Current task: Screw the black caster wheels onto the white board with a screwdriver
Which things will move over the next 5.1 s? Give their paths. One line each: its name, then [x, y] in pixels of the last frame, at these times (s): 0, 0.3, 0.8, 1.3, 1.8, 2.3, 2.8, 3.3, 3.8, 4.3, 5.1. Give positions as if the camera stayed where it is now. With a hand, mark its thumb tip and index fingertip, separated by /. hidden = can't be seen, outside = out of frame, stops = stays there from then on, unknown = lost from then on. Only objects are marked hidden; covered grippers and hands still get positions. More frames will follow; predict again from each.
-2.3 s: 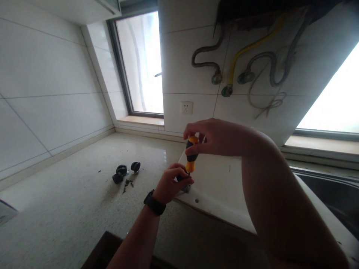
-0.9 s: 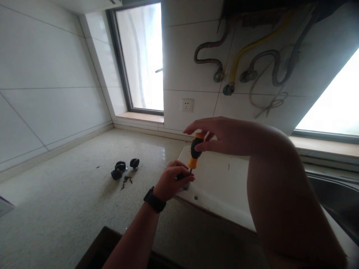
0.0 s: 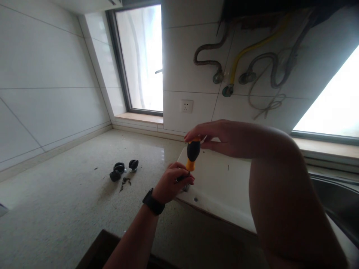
right hand: [198, 145]/[184, 141] [191, 145]/[196, 143] [196, 153]/[186, 146] [196, 155]/[179, 145] [188, 159]/[197, 143] [195, 152]/[185, 144] [199, 159]/[187, 149] [191, 160]/[193, 148] [193, 159]/[182, 150] [187, 158]/[194, 144] [186, 157]/[186, 146]

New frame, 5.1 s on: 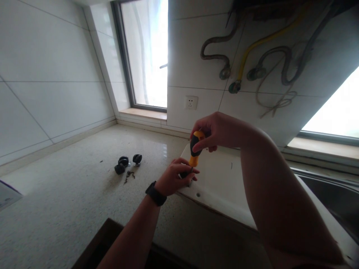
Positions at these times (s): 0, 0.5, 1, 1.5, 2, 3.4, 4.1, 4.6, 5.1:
orange and black screwdriver: [194, 160] [190, 160] [190, 161] [204, 149] [263, 211] [266, 236] [264, 242] [263, 247] [265, 233]
black caster wheel: [184, 175] [184, 174] [184, 175] [183, 176] [184, 178] [174, 202] [169, 197] stops
left hand: [195, 175]/[199, 176] [193, 175]/[198, 176] [193, 178]/[194, 177] [181, 161]/[189, 162] [182, 166]/[188, 167] [173, 202]/[171, 200] [121, 183]/[123, 181] [125, 181]/[126, 181] [140, 221]/[140, 220]
right hand: [192, 152]/[192, 142] [192, 153]/[183, 143] [189, 155]/[193, 140] [213, 120]/[207, 110] [264, 171]/[264, 179] [254, 195]/[254, 201] unknown

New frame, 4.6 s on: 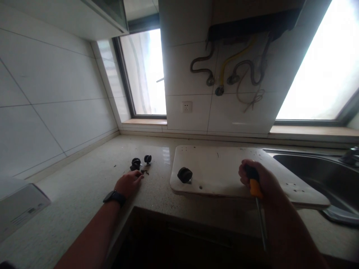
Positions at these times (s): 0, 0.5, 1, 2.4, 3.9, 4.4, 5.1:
orange and black screwdriver: [255, 190] [254, 180] [230, 218] [217, 212] [217, 216] [219, 218] [215, 178]
small dark screw: hidden hidden hidden [178, 212] [177, 213] [177, 214] [185, 190]
left hand: [143, 176]/[143, 177] [165, 198]/[164, 200] [176, 217]/[175, 215] [175, 217]/[177, 204] [175, 215]/[179, 208] [173, 216]/[178, 206] [182, 179]/[182, 163]
right hand: [245, 161]/[246, 166] [273, 170]/[272, 169] [245, 211]/[248, 208] [228, 209]/[237, 208] [228, 214]/[240, 212] [232, 220]/[242, 210] unknown

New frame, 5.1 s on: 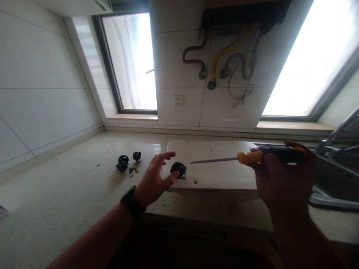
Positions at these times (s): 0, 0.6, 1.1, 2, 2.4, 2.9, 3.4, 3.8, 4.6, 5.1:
orange and black screwdriver: [211, 171] [207, 136] [191, 142] [192, 145] [188, 145] [175, 143] [176, 145] [175, 143] [179, 143] [183, 143]
small dark screw: [179, 187] [186, 164] [178, 170] [178, 170] [177, 171] [177, 169] [177, 168] [177, 167] [177, 163] [180, 164]
left hand: [175, 174]/[175, 157] [174, 176]/[178, 164] [170, 178]/[173, 167] [170, 176]/[173, 167] [169, 176]/[172, 167] [174, 187]/[171, 165] [174, 187]/[171, 164] [170, 180]/[171, 164] [167, 175]/[170, 165] [166, 174]/[170, 166]

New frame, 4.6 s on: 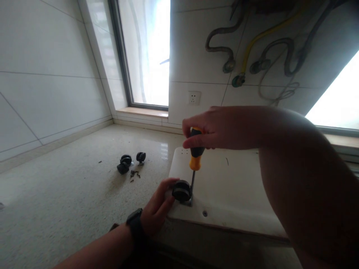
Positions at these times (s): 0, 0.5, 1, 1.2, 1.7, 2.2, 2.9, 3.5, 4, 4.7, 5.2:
orange and black screwdriver: [195, 162] [201, 161] [199, 161] [198, 160] [194, 160] [201, 163] [203, 168] [203, 163] [198, 165] [198, 166] [206, 168]
small dark screw: [191, 195] [194, 194] [197, 198] [197, 200] [198, 200] [198, 207] [200, 213] [197, 208] [197, 211] [198, 213] [201, 215]
right hand: [188, 146]/[191, 142] [196, 140]/[201, 140] [192, 143]/[202, 142] [191, 138]/[191, 138] [184, 141]/[184, 132] [190, 153]/[199, 127] [193, 149]/[201, 129] [193, 143]/[205, 125] [196, 153]/[200, 125] [194, 157]/[200, 125] [214, 145]/[200, 120]

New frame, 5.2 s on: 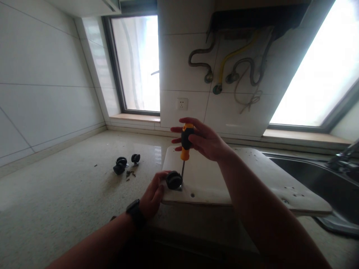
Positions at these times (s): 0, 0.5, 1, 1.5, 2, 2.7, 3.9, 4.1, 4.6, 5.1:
right hand: [189, 137]/[181, 121] [186, 132]/[182, 118] [173, 142]/[180, 127] [178, 144]/[182, 125] [185, 143]/[180, 119] [184, 141]/[180, 121] [185, 132]/[184, 118] [188, 134]/[180, 119] [181, 134]/[177, 120] [176, 137]/[180, 131]

